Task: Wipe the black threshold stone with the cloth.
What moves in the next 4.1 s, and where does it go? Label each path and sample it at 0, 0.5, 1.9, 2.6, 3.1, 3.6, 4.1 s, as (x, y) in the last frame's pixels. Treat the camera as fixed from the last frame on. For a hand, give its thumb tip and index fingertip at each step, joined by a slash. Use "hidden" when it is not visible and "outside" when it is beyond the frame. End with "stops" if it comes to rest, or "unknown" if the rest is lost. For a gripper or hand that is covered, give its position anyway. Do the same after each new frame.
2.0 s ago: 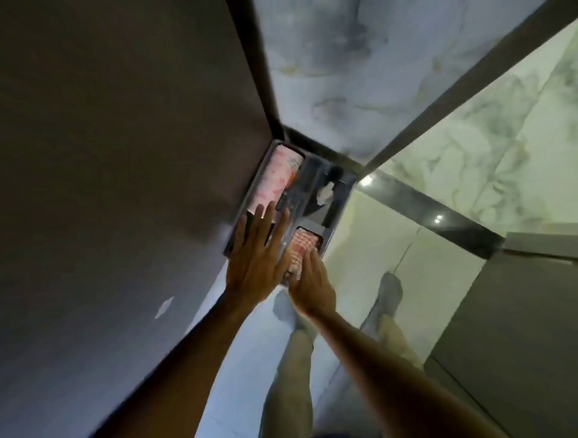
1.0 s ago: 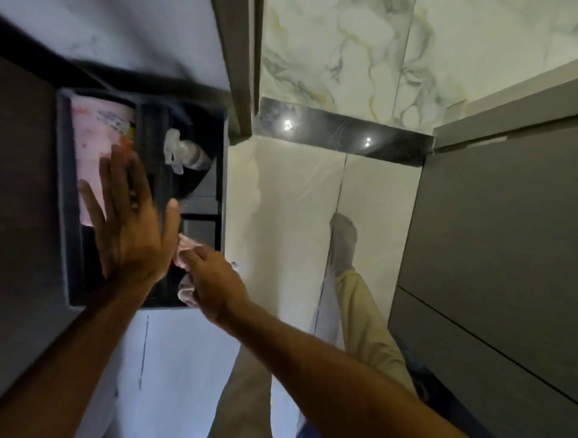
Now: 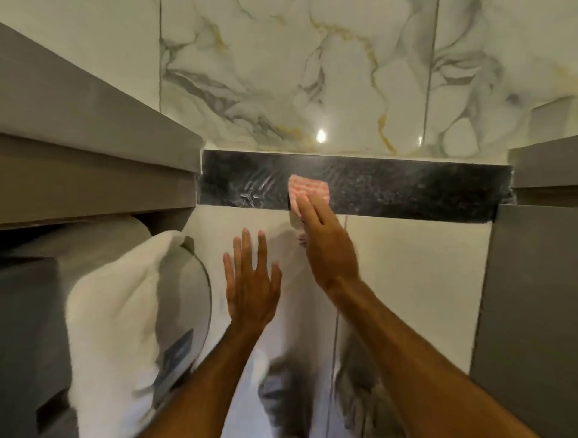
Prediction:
pink checkered cloth: (309, 199) (251, 159) (285, 200) (278, 167) (285, 171) (290, 182) (336, 217)
left hand: (279, 261)/(258, 233) (256, 249)/(242, 227) (253, 248)/(225, 228) (256, 249)/(229, 228) (251, 249)/(226, 230) (251, 248)/(227, 230) (274, 248)/(252, 224)
right hand: (293, 223)/(300, 192) (237, 166)/(237, 134) (266, 216)/(269, 184) (255, 176)/(267, 143) (261, 179)/(274, 147) (271, 194)/(275, 161) (319, 226)/(330, 197)

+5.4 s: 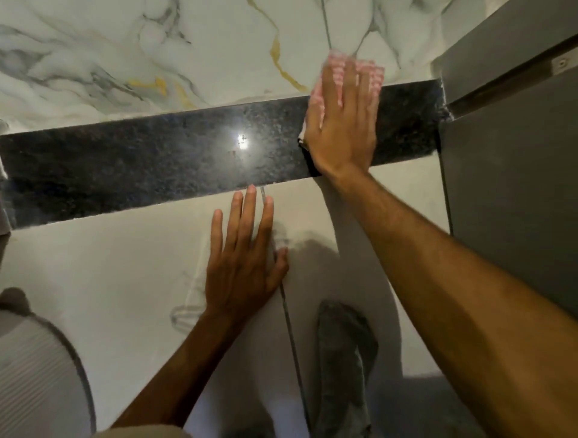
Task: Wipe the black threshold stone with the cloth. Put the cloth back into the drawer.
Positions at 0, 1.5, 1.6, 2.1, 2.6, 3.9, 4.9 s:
pink checkered cloth: (346, 92) (331, 131) (213, 118) (65, 129) (85, 134) (123, 196) hidden
left hand: (279, 243)/(261, 196) (216, 246)/(184, 209) (193, 251)/(155, 219) (115, 270)/(56, 253) (134, 271)/(80, 255) (136, 268)/(86, 248) unknown
right hand: (322, 94)/(346, 55) (302, 126)/(344, 98) (188, 138)/(199, 84) (43, 168)/(28, 103) (54, 159)/(56, 99) (142, 233)/(109, 192) unknown

